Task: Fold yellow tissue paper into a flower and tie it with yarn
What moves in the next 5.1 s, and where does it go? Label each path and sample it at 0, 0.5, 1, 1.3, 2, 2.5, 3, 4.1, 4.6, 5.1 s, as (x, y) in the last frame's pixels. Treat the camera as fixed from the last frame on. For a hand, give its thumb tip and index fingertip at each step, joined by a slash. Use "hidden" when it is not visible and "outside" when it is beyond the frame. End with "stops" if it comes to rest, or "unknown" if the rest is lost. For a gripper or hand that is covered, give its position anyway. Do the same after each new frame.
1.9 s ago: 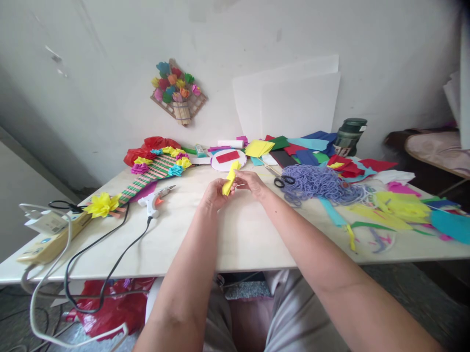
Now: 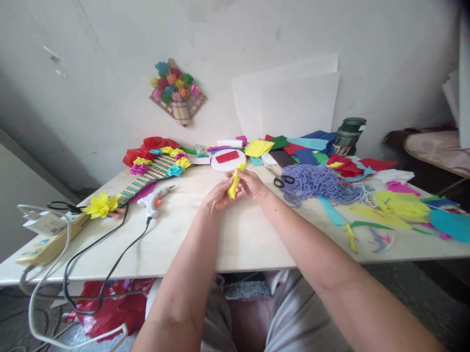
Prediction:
right hand: (237, 169)/(232, 175) (237, 169)/(233, 173) (239, 169)/(236, 164) (239, 170)/(237, 167) (245, 164)/(241, 164) (236, 171)/(241, 178) (237, 171)/(242, 178) (239, 171)/(244, 178) (238, 173)/(242, 179) (238, 174)/(239, 178)

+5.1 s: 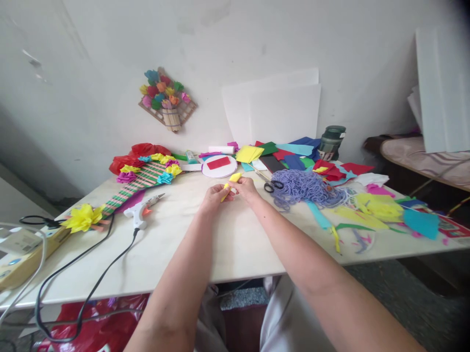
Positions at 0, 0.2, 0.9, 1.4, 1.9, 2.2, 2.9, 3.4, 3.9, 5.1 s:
folded yellow tissue paper: (230, 182) (229, 182) (228, 181) (228, 181) (228, 181) (228, 181) (225, 179) (228, 181) (219, 177) (214, 176)
black-handled scissors: (270, 184) (270, 184) (266, 179) (245, 184) (251, 183) stops
left hand: (231, 187)/(231, 190) (230, 187)/(229, 190) (228, 187)/(229, 191) (227, 186)/(228, 189) (229, 186)/(228, 189) (229, 186)/(229, 189) (226, 183)/(228, 183) (230, 185)/(232, 181) (221, 181)/(222, 180) (215, 178)/(215, 180)
right hand: (228, 182)/(230, 185) (239, 185)/(236, 183) (271, 182)/(271, 182) (250, 184)/(247, 181) (265, 168)/(266, 169) (270, 191)/(274, 191) (253, 168)/(251, 170) (230, 180)/(226, 180) (250, 169)/(246, 180) (265, 182)/(263, 180)

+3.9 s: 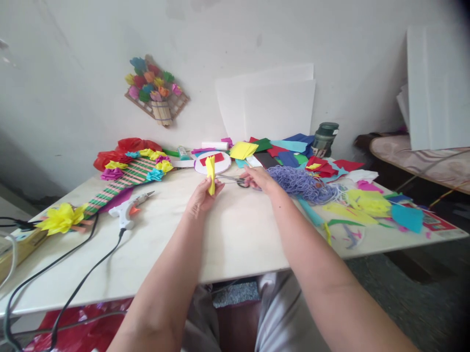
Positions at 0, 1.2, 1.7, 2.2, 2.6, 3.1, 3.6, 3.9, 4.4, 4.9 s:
bundle of purple yarn: (294, 183) (294, 185) (294, 184) (284, 184) (288, 184) (290, 184) (290, 184) (290, 183) (287, 184) (286, 184)
right hand: (243, 166)/(240, 177) (259, 179)/(257, 176) (271, 174)/(264, 168) (283, 167)/(281, 161) (272, 173)/(268, 171) (264, 174)/(260, 174) (272, 169)/(264, 168) (258, 181)/(253, 179) (277, 168)/(273, 161) (270, 172)/(270, 174)

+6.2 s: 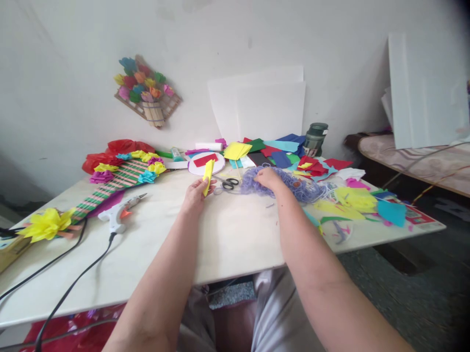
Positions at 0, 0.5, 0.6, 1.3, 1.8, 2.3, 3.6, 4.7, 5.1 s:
bundle of purple yarn: (274, 183) (257, 172) (257, 172) (252, 171) (251, 177) (254, 179) (253, 177) (260, 173) (260, 171)
right hand: (254, 179)/(257, 180) (265, 161)/(260, 162) (266, 160)/(260, 162) (262, 161)/(252, 159) (258, 164)/(253, 167) (269, 174)/(269, 171) (264, 169)/(263, 162) (259, 171)/(258, 172) (287, 166)/(287, 158)

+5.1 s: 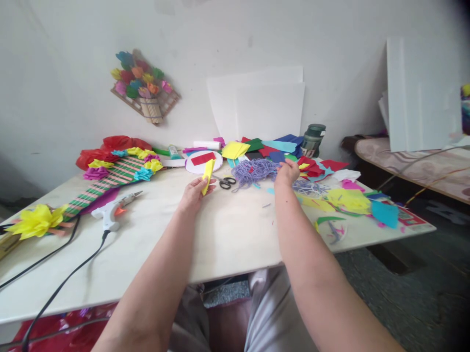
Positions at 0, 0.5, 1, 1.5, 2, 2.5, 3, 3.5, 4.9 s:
folded yellow tissue paper: (208, 175) (206, 175) (206, 175) (207, 175) (207, 174) (207, 175) (207, 174) (207, 175) (219, 181)
bundle of purple yarn: (257, 171) (255, 172) (255, 173) (261, 173) (262, 175) (258, 180) (261, 181) (256, 185) (260, 179)
left hand: (209, 180)/(210, 179) (208, 179)/(209, 178) (207, 179)/(209, 178) (208, 179)/(210, 179) (208, 179)/(210, 178) (208, 179)/(210, 179) (208, 179)/(210, 179) (208, 179)/(210, 179) (217, 186)/(220, 185)
right hand: (284, 167)/(284, 158) (265, 166)/(266, 168) (261, 166)/(260, 174) (245, 188)/(245, 190) (249, 172)/(251, 172) (248, 173)/(249, 179) (254, 178)/(250, 176) (265, 172)/(268, 166) (221, 184)/(210, 171)

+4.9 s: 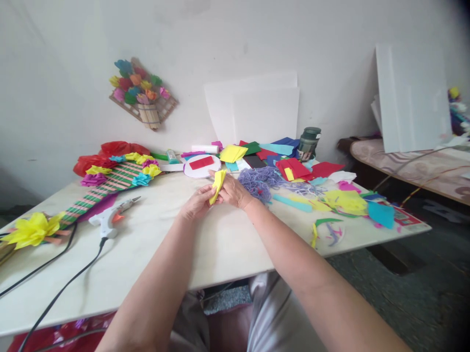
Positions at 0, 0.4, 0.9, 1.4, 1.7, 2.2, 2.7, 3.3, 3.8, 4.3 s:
folded yellow tissue paper: (217, 185) (216, 183) (217, 184) (216, 184) (217, 185) (217, 185) (210, 182) (211, 183) (199, 176) (210, 182)
bundle of purple yarn: (258, 183) (258, 183) (258, 183) (258, 183) (258, 183) (258, 183) (252, 190) (258, 184) (253, 186) (259, 183)
left hand: (216, 190)/(219, 189) (215, 188)/(218, 185) (216, 191)/(219, 188) (216, 190)/(220, 187) (216, 190)/(221, 186) (216, 191)/(221, 188) (209, 185)/(212, 183) (209, 186)/(211, 186) (201, 180)/(203, 177) (210, 187)/(213, 185)
right hand: (220, 188)/(209, 175) (219, 190)/(207, 173) (218, 191)/(206, 182) (236, 164)/(215, 163) (233, 166)/(214, 165) (226, 169)/(216, 171) (237, 176)/(242, 183) (222, 185)/(222, 187) (231, 172)/(233, 175) (215, 186)/(217, 188)

